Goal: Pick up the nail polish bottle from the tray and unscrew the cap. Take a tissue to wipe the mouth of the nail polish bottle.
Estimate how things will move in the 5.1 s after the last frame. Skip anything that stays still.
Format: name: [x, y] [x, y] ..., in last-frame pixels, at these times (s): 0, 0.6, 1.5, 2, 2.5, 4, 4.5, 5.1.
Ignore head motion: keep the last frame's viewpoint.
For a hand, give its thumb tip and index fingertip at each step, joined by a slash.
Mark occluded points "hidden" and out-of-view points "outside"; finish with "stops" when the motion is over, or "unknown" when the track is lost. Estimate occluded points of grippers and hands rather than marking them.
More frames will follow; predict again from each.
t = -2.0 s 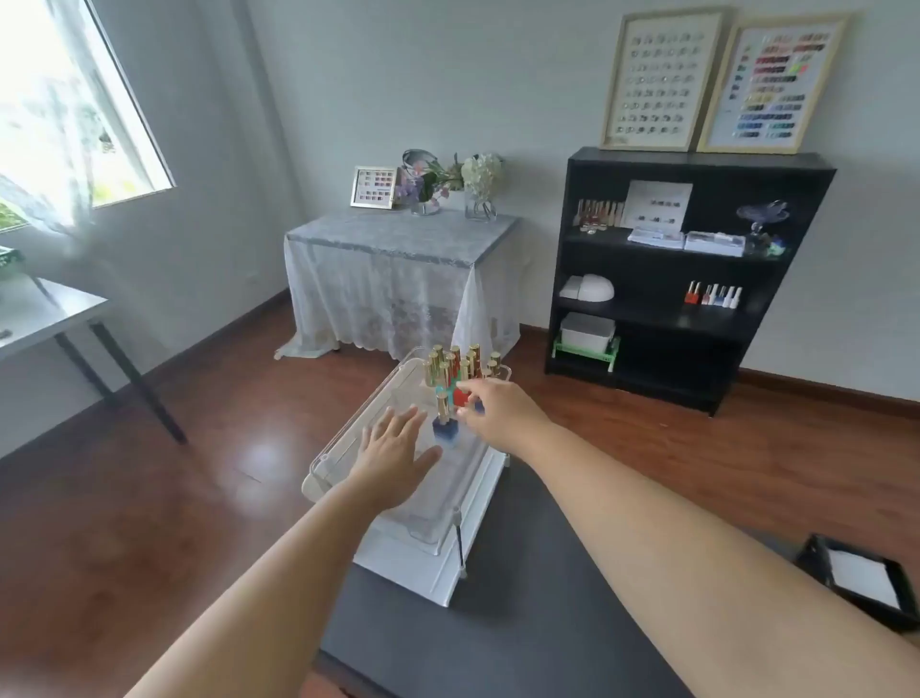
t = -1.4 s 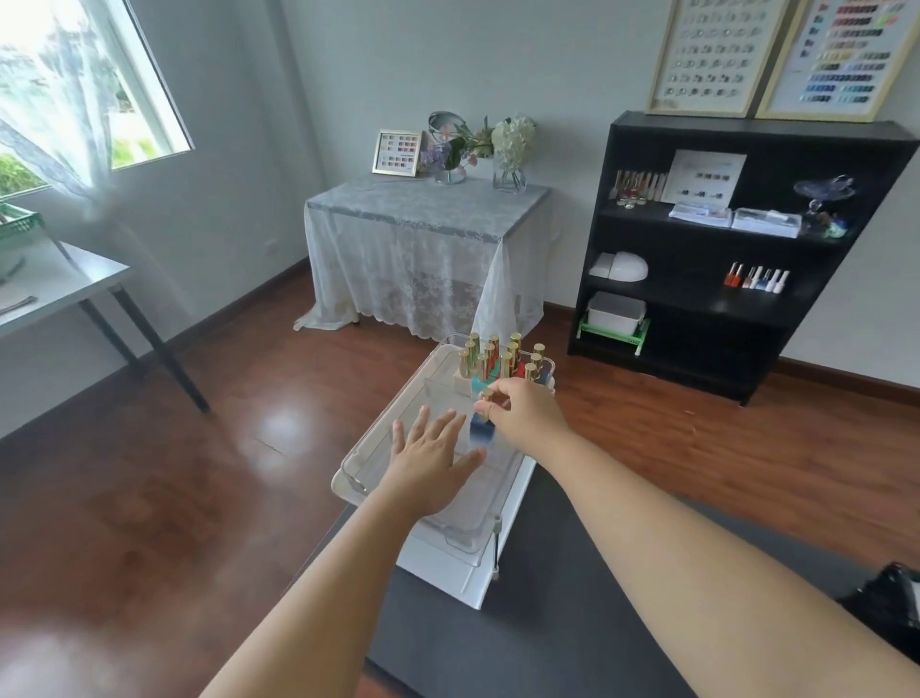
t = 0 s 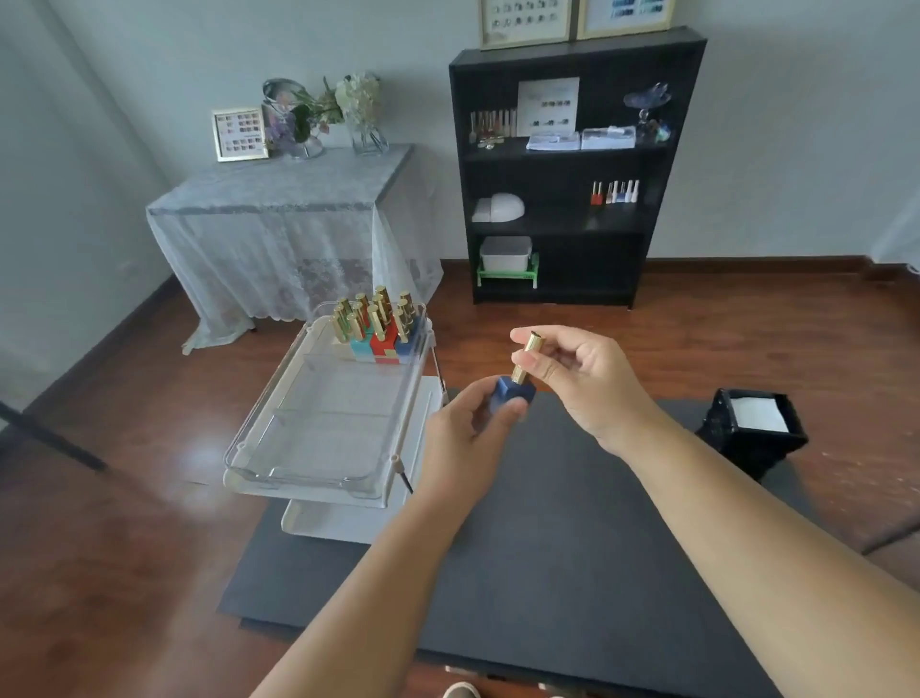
blue nail polish bottle: [512, 394] [548, 416] [557, 423] [559, 420] [554, 423] [552, 416] [554, 413] [529, 450]
gold nail polish cap with brush: [528, 358] [570, 386] [583, 392] [586, 387] [591, 395] [609, 368] [617, 371] [582, 468]
left hand: [519, 399]/[525, 385] [559, 420]/[557, 404] [566, 428]/[568, 411] [569, 424]/[569, 406] [569, 425]/[571, 409] [567, 421]/[562, 397] [564, 419]/[559, 399] [541, 455]/[538, 435]
right hand: [519, 354]/[511, 330] [563, 376]/[556, 372] [574, 382]/[577, 361] [572, 376]/[581, 365] [592, 397]/[580, 391] [624, 366]/[608, 361] [613, 387]/[611, 371] [576, 482]/[577, 476]

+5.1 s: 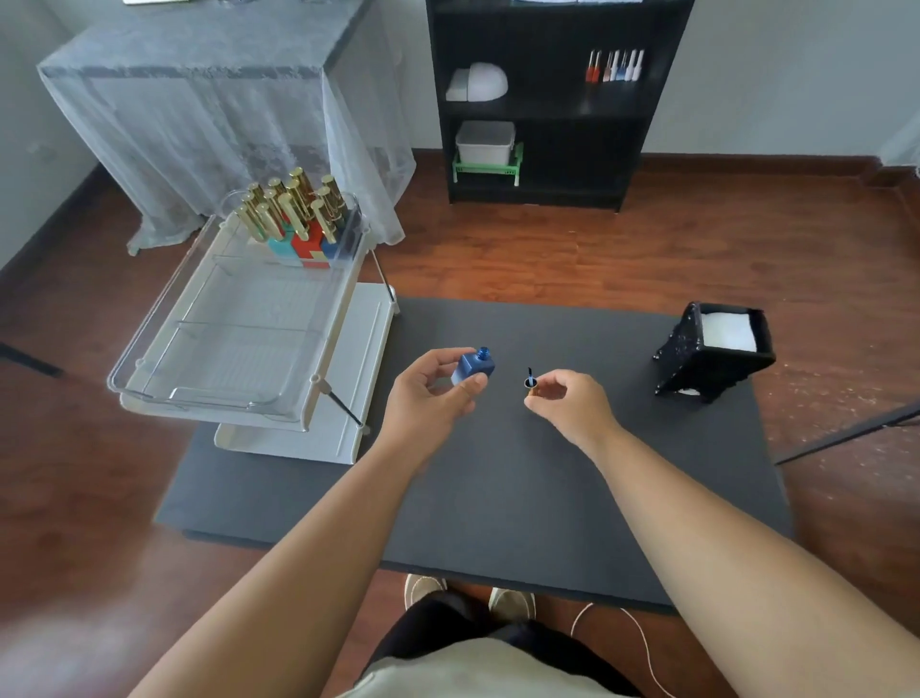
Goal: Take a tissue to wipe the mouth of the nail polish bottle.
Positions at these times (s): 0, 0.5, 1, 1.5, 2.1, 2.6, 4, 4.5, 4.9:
blue nail polish bottle: [473, 368] [477, 369] [572, 321] [642, 318] [610, 311] [605, 325] [601, 353] stops
gold nail polish cap with brush: [532, 387] [533, 405] [540, 407] [540, 407] [540, 407] [540, 407] hidden hidden hidden
small white tissue: [727, 331] [727, 331] [727, 331] [722, 328] [717, 324] [708, 317] [629, 360] [643, 362] [638, 336]
left hand: [484, 374]/[482, 353] [481, 371]/[480, 355] [577, 321]/[579, 304] [650, 316]/[652, 296] [616, 310]/[616, 291] [610, 324]/[613, 304] [602, 355]/[608, 336] stops
right hand: [528, 400]/[529, 393] [527, 420]/[528, 403] [692, 412]/[678, 388] [733, 330]/[734, 340] [751, 331]/[741, 338] [717, 316]/[711, 334] [631, 337]/[624, 331] [634, 354]/[654, 322] [627, 336]/[643, 312]

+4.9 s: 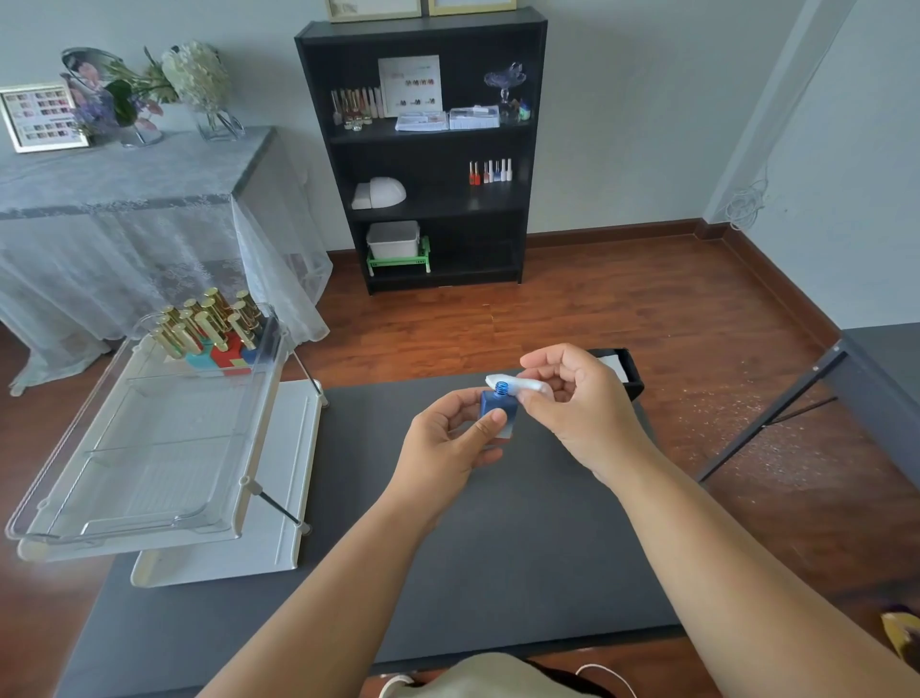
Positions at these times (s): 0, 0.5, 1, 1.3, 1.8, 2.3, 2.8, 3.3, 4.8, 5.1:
blue nail polish bottle: [499, 409] [490, 409] [488, 410] [490, 414] [504, 454] [500, 419] [507, 435] [507, 431] [500, 412] [497, 411]
small white tissue: [520, 386] [514, 394] [506, 407] [511, 413] [518, 430] [521, 409] [538, 426] [531, 413] [528, 398] [527, 401]
left hand: [500, 411]/[501, 393] [494, 412]/[493, 390] [504, 417]/[501, 392] [506, 425]/[508, 402] [514, 444]/[519, 438] [529, 441]/[499, 411] [517, 454]/[515, 443] [494, 411]/[526, 423] [524, 442]/[498, 397] [506, 424]/[502, 395]
right hand: [514, 387]/[521, 366] [531, 390]/[513, 367] [507, 404]/[502, 386] [509, 410]/[502, 397] [516, 426]/[506, 419] [522, 406]/[517, 398] [532, 422]/[524, 414] [522, 408]/[519, 401] [524, 390]/[515, 384] [521, 395]/[516, 389]

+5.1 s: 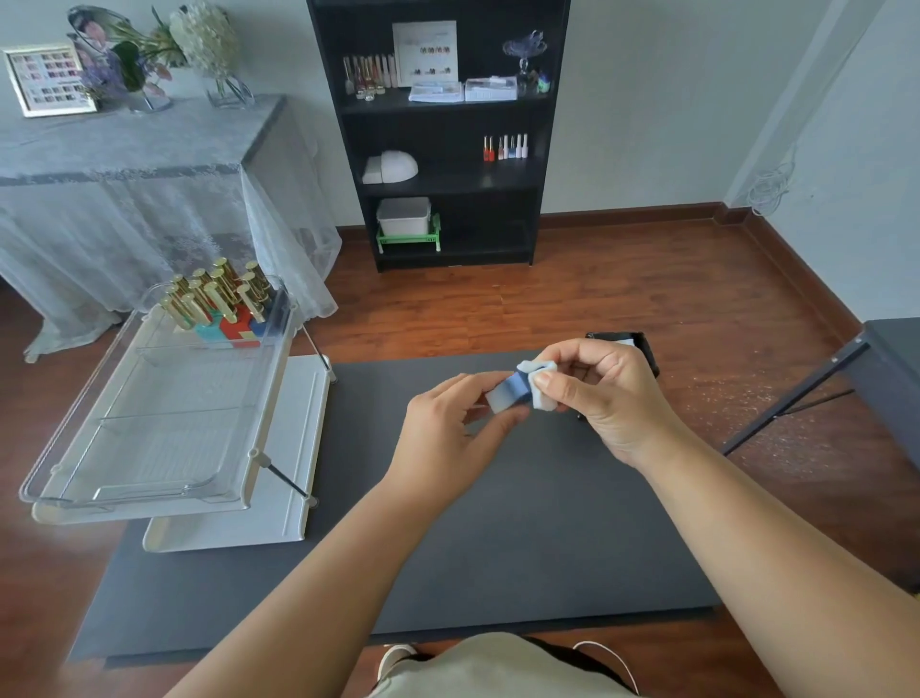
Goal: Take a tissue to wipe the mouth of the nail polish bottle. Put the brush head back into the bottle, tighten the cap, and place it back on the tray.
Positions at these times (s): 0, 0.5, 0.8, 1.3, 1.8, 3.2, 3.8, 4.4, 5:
blue nail polish bottle: [509, 391] [520, 414] [511, 401] [499, 399] [509, 425] [498, 411] [442, 426] [416, 430] [406, 436]
small white tissue: [540, 383] [554, 396] [552, 381] [514, 390] [499, 425] [527, 381] [508, 463] [482, 456] [482, 456]
left hand: [518, 405]/[514, 375] [515, 408]/[540, 421] [507, 404]/[530, 400] [512, 408]/[509, 393] [505, 427]/[526, 427] [501, 424]/[504, 408] [449, 438]/[446, 426] [422, 440]/[421, 427] [410, 443]/[411, 427]
right hand: [535, 377]/[529, 370] [538, 387]/[522, 379] [535, 372]/[530, 368] [515, 368]/[507, 356] [511, 388]/[508, 381] [538, 368]/[534, 365] [530, 459]/[530, 458] [472, 462]/[477, 429] [462, 451]/[471, 448]

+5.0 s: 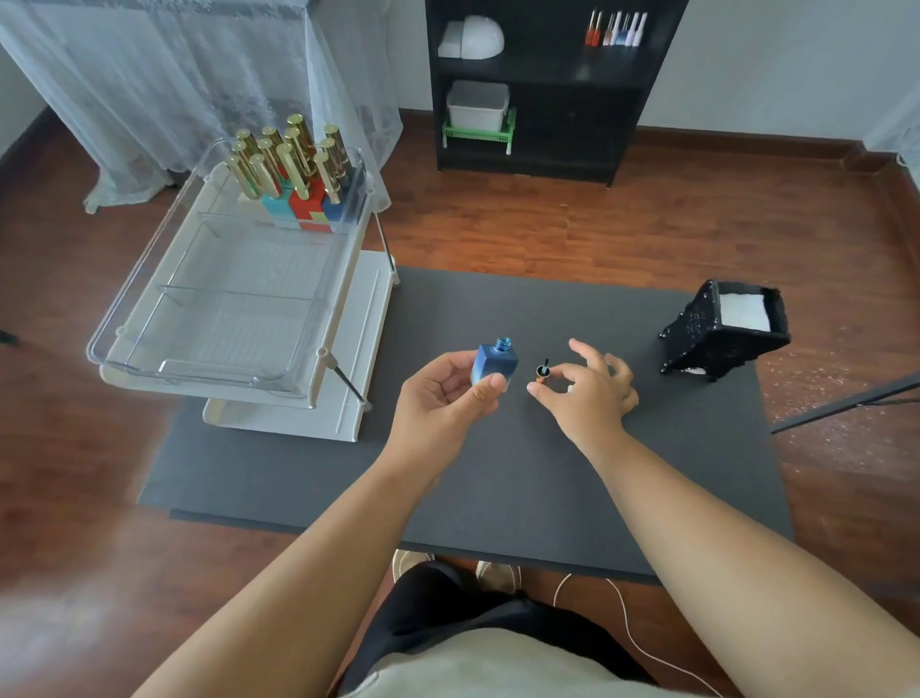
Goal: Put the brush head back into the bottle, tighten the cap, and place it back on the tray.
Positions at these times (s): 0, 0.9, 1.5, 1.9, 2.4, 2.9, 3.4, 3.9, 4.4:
blue nail polish bottle: [494, 366] [514, 339] [513, 334] [515, 335] [520, 344] [517, 336] [522, 334] [528, 332] [540, 345]
gold nail polish cap with brush: [542, 376] [613, 297] [601, 291] [570, 297] [558, 314] [557, 296] [559, 289] [560, 282] [576, 303]
left hand: [500, 375]/[499, 356] [520, 353]/[522, 328] [521, 346]/[521, 323] [522, 348]/[524, 323] [528, 354]/[533, 329] [526, 350]/[528, 324] [529, 346]/[527, 313] [536, 344]/[528, 297] [546, 355]/[537, 308]
right hand: [530, 386]/[540, 384] [607, 313]/[596, 285] [606, 309]/[596, 283] [583, 306]/[568, 285] [571, 316]/[553, 305] [539, 307]/[545, 293] [550, 296]/[539, 258] [560, 281]/[551, 232] [569, 294]/[564, 239]

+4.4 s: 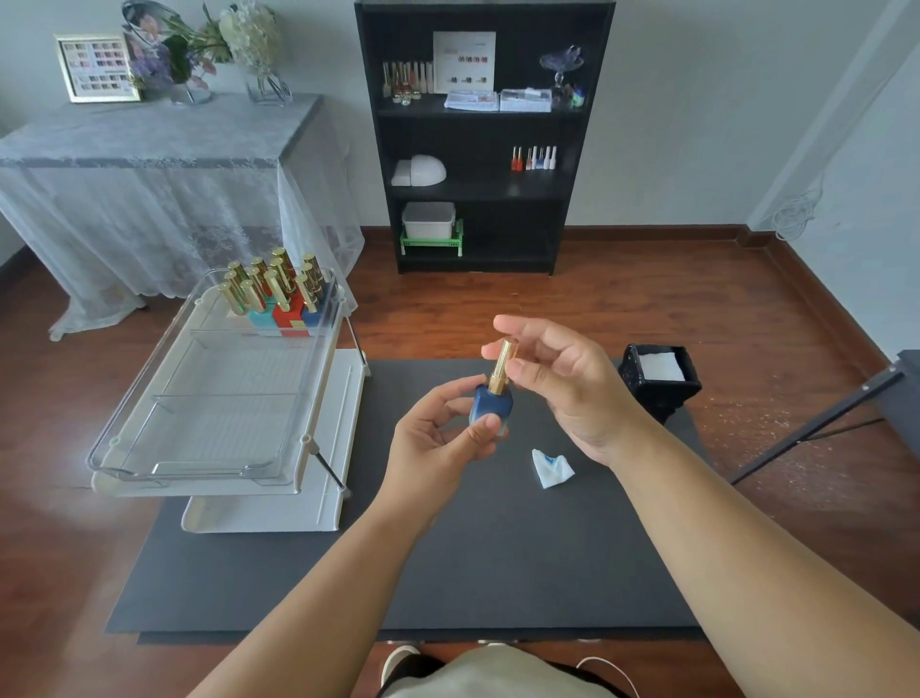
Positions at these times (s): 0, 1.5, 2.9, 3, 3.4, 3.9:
blue nail polish bottle: [490, 407] [508, 415] [270, 337] [275, 342] [304, 345] [299, 343]
gold nail polish cap with brush: [502, 367] [520, 376] [272, 306] [277, 313] [304, 319] [301, 316]
left hand: [496, 415]/[484, 378] [514, 422]/[504, 391] [271, 406]/[266, 374] [280, 408]/[276, 370] [280, 412]/[286, 372] [279, 412]/[286, 371]
right hand: [505, 364]/[495, 324] [516, 363]/[514, 348] [264, 298]/[262, 283] [268, 307]/[264, 292] [297, 320]/[293, 305] [295, 319]/[292, 297]

